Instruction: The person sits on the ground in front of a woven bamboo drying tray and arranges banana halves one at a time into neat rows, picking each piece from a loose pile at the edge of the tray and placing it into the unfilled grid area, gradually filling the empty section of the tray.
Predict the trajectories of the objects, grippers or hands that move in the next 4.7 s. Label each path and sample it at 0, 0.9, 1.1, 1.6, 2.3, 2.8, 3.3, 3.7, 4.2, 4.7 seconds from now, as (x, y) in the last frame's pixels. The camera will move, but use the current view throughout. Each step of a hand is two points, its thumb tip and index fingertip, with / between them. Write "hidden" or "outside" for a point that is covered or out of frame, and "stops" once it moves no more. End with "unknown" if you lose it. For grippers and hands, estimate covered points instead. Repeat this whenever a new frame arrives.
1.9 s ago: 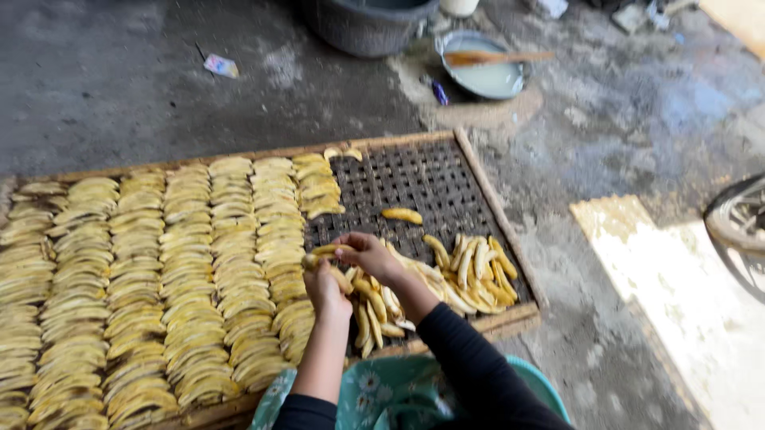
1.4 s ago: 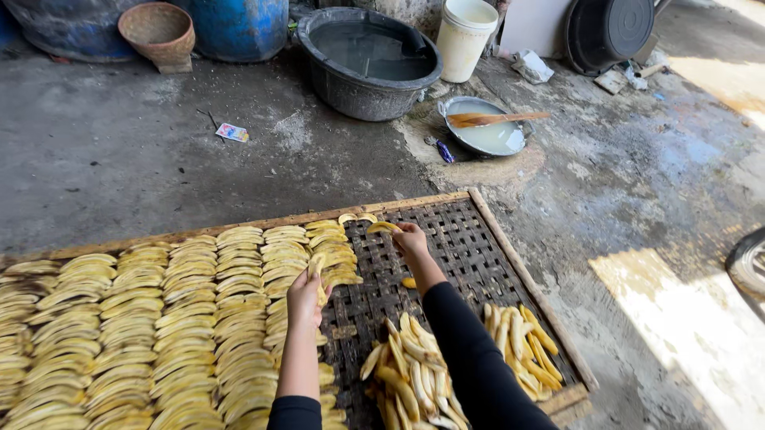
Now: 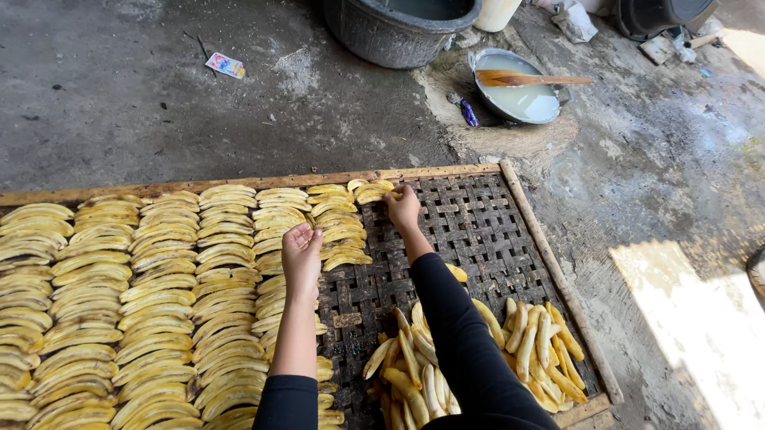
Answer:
banana half: hidden hidden (368, 346) (371, 277) (343, 268) (345, 269) (345, 269) hidden hidden hidden
banana half: hidden hidden hidden hidden hidden hidden hidden hidden (394, 317) (327, 311)
left hand: (318, 230)/(307, 227) (357, 227)/(340, 199) (315, 306)/(299, 275) (176, 351)/(169, 336) (212, 349)/(202, 330) (225, 351)/(218, 331) (221, 350)/(216, 330) (218, 356)/(217, 335) (244, 349)/(242, 326) (231, 361)/(230, 338)
right hand: (385, 192)/(391, 191) (396, 318)/(391, 301) (373, 330)/(357, 316) (370, 272)/(369, 272) (352, 248)/(363, 241) (398, 347)/(385, 338) (360, 280)/(365, 274) (347, 267)/(356, 262) (398, 306)/(411, 309) (348, 287)/(353, 277)

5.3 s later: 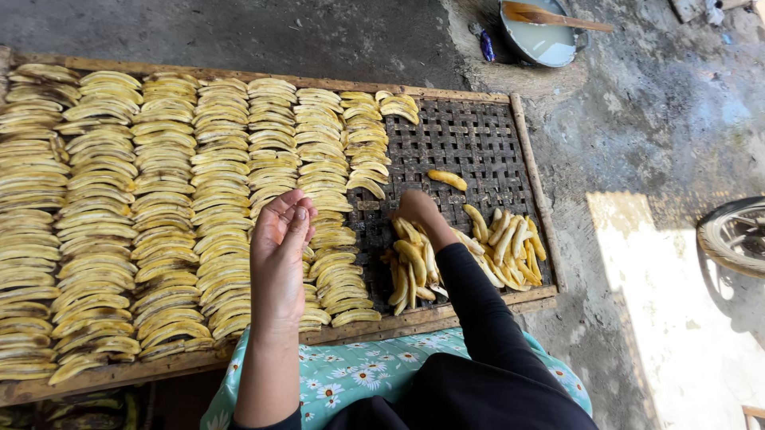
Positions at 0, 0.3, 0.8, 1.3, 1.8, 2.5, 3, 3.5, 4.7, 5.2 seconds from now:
banana half: hidden (398, 223) (373, 201) (362, 191) (373, 197) stops
left hand: (302, 212)/(300, 198) (313, 212)/(311, 196) (305, 213)/(303, 198) (329, 213)/(328, 200) (327, 212)/(327, 198) (324, 213)/(322, 198) (324, 212)/(323, 198) (336, 214)/(336, 199) (308, 216)/(309, 201) (322, 210)/(323, 196)
right hand: (388, 217)/(403, 208) (404, 242)/(407, 230) (379, 212)/(379, 199) (369, 202)/(364, 193) (379, 206)/(385, 199) (431, 251)/(437, 248) (431, 266)/(444, 244) (415, 271)/(426, 256) (422, 228)/(430, 222) (422, 262)/(415, 255)

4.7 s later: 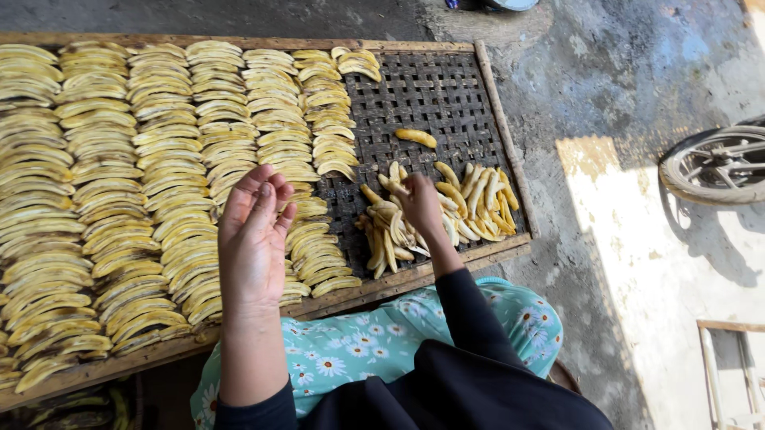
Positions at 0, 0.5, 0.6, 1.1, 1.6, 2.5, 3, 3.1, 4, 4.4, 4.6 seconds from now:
banana half: hidden (388, 209) (388, 211) (342, 176) (341, 180) (341, 180) (341, 180) (341, 180) hidden hidden hidden
handful of banana halves: hidden hidden hidden hidden hidden (387, 242) (394, 240) (383, 222) (327, 178) (335, 184) (336, 184)
banana half: hidden hidden hidden hidden hidden hidden hidden hidden (378, 98) (356, 84) (356, 86)
left hand: (268, 188)/(268, 172) (283, 181)/(282, 166) (277, 184)/(275, 167) (263, 187)/(263, 171) (325, 179)/(323, 170) (376, 240)/(374, 223) (383, 238)/(379, 229) (386, 223)/(378, 219) (317, 168)/(322, 161) (322, 179)/(324, 170) (327, 179)/(326, 170)
right hand: (395, 191)/(404, 184) (400, 226)/(391, 219) (399, 226)/(386, 218) (351, 173)/(350, 165) (368, 250)/(400, 226) (397, 232)/(401, 221) (424, 216)/(425, 207) (433, 207)/(428, 203) (385, 103)/(390, 100) (360, 85)/(365, 81) (365, 91)/(369, 84)

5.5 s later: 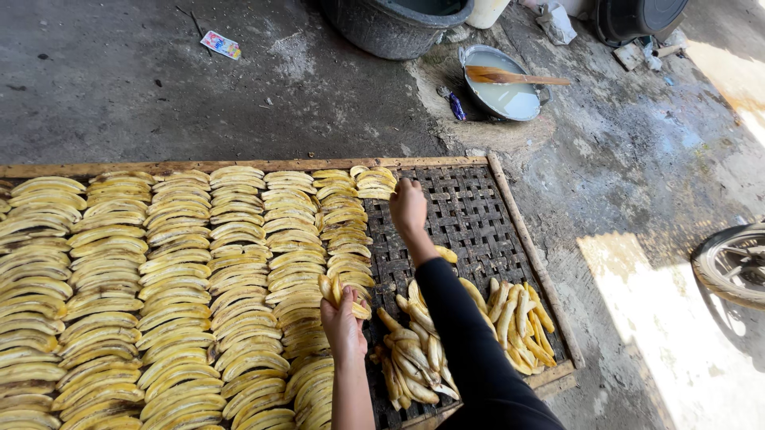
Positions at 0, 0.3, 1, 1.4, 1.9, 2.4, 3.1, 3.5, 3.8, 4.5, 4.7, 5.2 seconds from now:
whole peeled golden banana: (446, 253) (446, 253) (446, 253) (446, 253) (446, 253) (446, 253) (446, 253) (430, 250) (490, 254) (500, 262) stops
handful of banana halves: (344, 296) (339, 297) (355, 289) (358, 295) (359, 298) (355, 292) (382, 220) (390, 221) stops
left hand: (346, 289)/(344, 287) (341, 289)/(340, 288) (356, 290)/(359, 284) (343, 289)/(354, 282) (355, 288)/(359, 276) (342, 288)/(347, 271) (371, 291)/(364, 284) (370, 295)/(364, 288) (366, 306)/(355, 301) (391, 303)/(382, 298) (394, 301)/(386, 295) (408, 300)/(415, 305)
right hand: (396, 192)/(399, 190) (357, 192)/(367, 197) (366, 247)/(357, 245) (365, 280)/(361, 277) (384, 202)/(384, 203) (371, 229)/(373, 224) (387, 212)/(399, 206) (432, 259)/(432, 243) (494, 257)/(495, 244) (403, 312)/(417, 296) (412, 308)/(418, 295) (426, 301)/(418, 286)

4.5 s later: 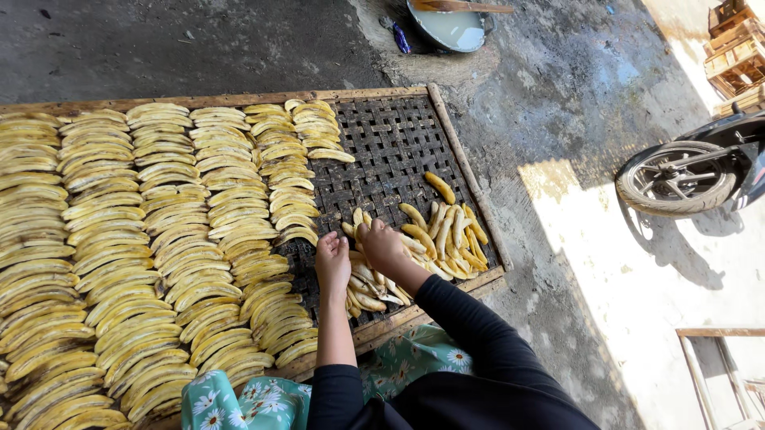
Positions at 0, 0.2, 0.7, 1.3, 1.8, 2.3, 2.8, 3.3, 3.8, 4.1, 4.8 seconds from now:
handful of banana halves: (362, 221) (364, 220) (368, 228) (308, 245) (308, 245) (329, 181) (333, 168) stops
handful of banana halves: hidden hidden hidden hidden hidden hidden hidden hidden (310, 264) (310, 264) (322, 275)
left hand: (344, 238)/(336, 234) (347, 235)/(339, 232) (360, 233)/(368, 238) (309, 242)/(306, 230) (309, 244)/(309, 233) (309, 235)/(294, 230) (317, 255)/(312, 257) (329, 269)/(298, 277) (329, 268)/(300, 273) (327, 264)/(297, 276) (332, 256)/(313, 267)
right hand: (358, 246)/(369, 230) (365, 241)/(371, 229) (376, 231)/(368, 218) (332, 154)/(328, 150) (339, 164)/(327, 156) (339, 168)/(335, 167) (337, 211)/(340, 194) (410, 237)/(408, 225) (399, 236)/(399, 228) (414, 229)/(414, 221) (410, 225)/(408, 218)

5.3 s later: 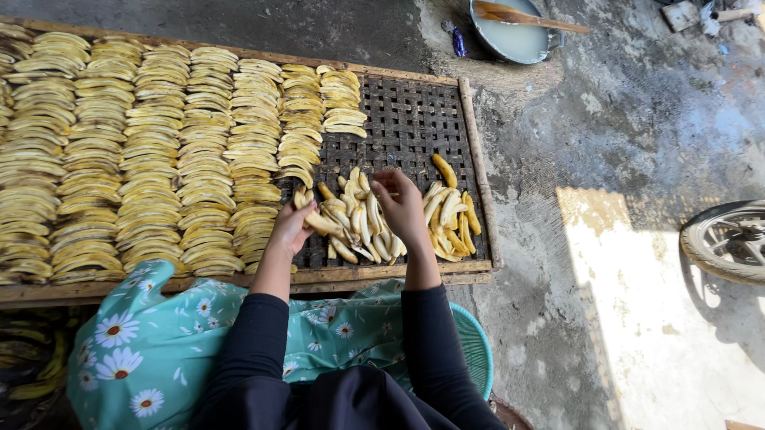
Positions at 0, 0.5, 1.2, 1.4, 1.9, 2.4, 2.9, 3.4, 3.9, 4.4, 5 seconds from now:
handful of banana halves: (313, 215) (291, 178) (310, 194) (311, 193) (309, 194) (308, 198) (306, 195) (307, 199) (310, 196) (308, 190) (314, 207)
banana half: hidden hidden hidden hidden hidden (337, 167) (342, 145) (350, 151) (354, 151) (347, 141) (347, 141)
banana half: hidden hidden hidden hidden hidden hidden hidden hidden hidden (306, 171) (340, 164)
left hand: (316, 200)/(315, 196) (294, 157)/(317, 159) (318, 183)/(326, 179) (321, 181)/(323, 172) (321, 170)/(319, 172) (312, 167)/(310, 174) (308, 172)/(302, 167) (310, 176)/(303, 171) (307, 174)/(308, 168) (310, 170)/(309, 166) (298, 171)/(309, 170)
right hand: (373, 184)/(375, 178) (332, 152)/(312, 150) (342, 169)/(343, 166) (344, 167)/(338, 170) (320, 189)/(320, 179) (355, 162)/(347, 163) (340, 137)/(341, 139) (348, 146)/(357, 147) (368, 145)/(372, 139) (320, 179)/(311, 174) (334, 169)/(334, 168)

